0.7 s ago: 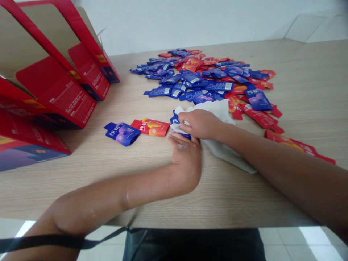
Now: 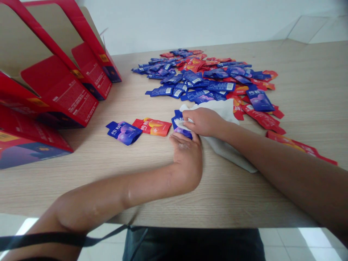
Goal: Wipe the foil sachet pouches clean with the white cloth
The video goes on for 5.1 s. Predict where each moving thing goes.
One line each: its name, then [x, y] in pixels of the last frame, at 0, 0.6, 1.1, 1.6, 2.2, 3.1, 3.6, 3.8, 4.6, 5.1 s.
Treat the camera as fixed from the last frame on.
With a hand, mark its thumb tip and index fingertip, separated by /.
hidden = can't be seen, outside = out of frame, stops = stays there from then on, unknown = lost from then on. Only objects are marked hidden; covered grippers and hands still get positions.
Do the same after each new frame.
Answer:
right hand: [185, 123]/[187, 123] [188, 120]/[190, 120] [189, 119]/[192, 117] [189, 116]/[191, 115] [185, 124]/[187, 124] [183, 124]/[185, 123] [186, 122]/[188, 122] [187, 120]/[190, 120] stops

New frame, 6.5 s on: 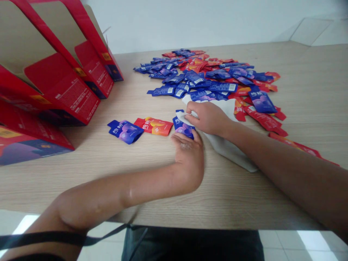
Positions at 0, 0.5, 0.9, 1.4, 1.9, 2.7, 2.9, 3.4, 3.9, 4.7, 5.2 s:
right hand: [187, 118]/[188, 116] [187, 122]/[189, 122] [188, 117]/[190, 116] [186, 123]/[189, 123] [187, 122]/[189, 122] [187, 123]/[189, 122] [188, 120]/[190, 119] [183, 126]/[185, 126] [186, 123]/[187, 124] [185, 124]/[187, 124] [190, 119]/[193, 118]

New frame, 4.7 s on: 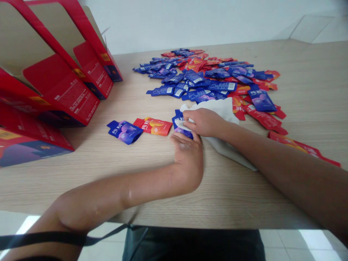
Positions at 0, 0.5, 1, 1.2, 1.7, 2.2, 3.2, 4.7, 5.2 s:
right hand: [185, 123]/[187, 123] [190, 118]/[192, 118] [185, 125]/[187, 125] [187, 123]/[189, 122] [190, 118]/[191, 117] [188, 121]/[190, 120] [188, 122]/[189, 121] [185, 124]/[188, 124] [186, 118]/[188, 118]

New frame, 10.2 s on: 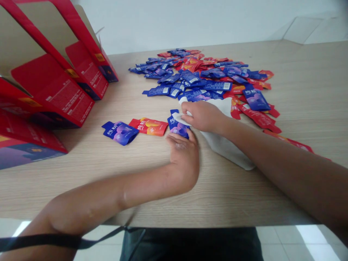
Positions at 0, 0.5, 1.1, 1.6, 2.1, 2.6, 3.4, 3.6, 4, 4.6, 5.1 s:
white cloth: [219, 140] [218, 141] [217, 144] [219, 141] [219, 145] [216, 147] [218, 145] [219, 144] [215, 146] [218, 144] [215, 146]
right hand: [183, 119]/[185, 117] [186, 120]/[187, 120] [181, 124]/[184, 124] [184, 114]/[186, 115] [183, 121]/[185, 119] [179, 123]/[181, 121] [182, 121]/[184, 120] [186, 119]/[188, 116] [179, 124]/[181, 123] [185, 120]/[186, 119] [179, 125]/[182, 126]

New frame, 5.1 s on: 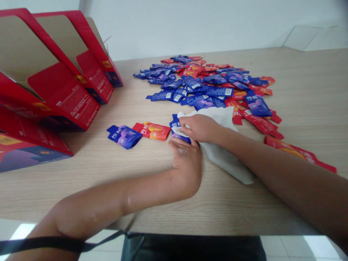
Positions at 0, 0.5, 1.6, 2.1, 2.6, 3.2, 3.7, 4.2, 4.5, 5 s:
right hand: [182, 129]/[184, 130] [188, 123]/[189, 122] [185, 123]/[187, 123] [182, 129]/[185, 128] [185, 122]/[187, 121] [184, 128]/[187, 128] [183, 126]/[185, 125] [183, 129]/[185, 128] [187, 123]/[190, 122] [183, 128]/[185, 127]

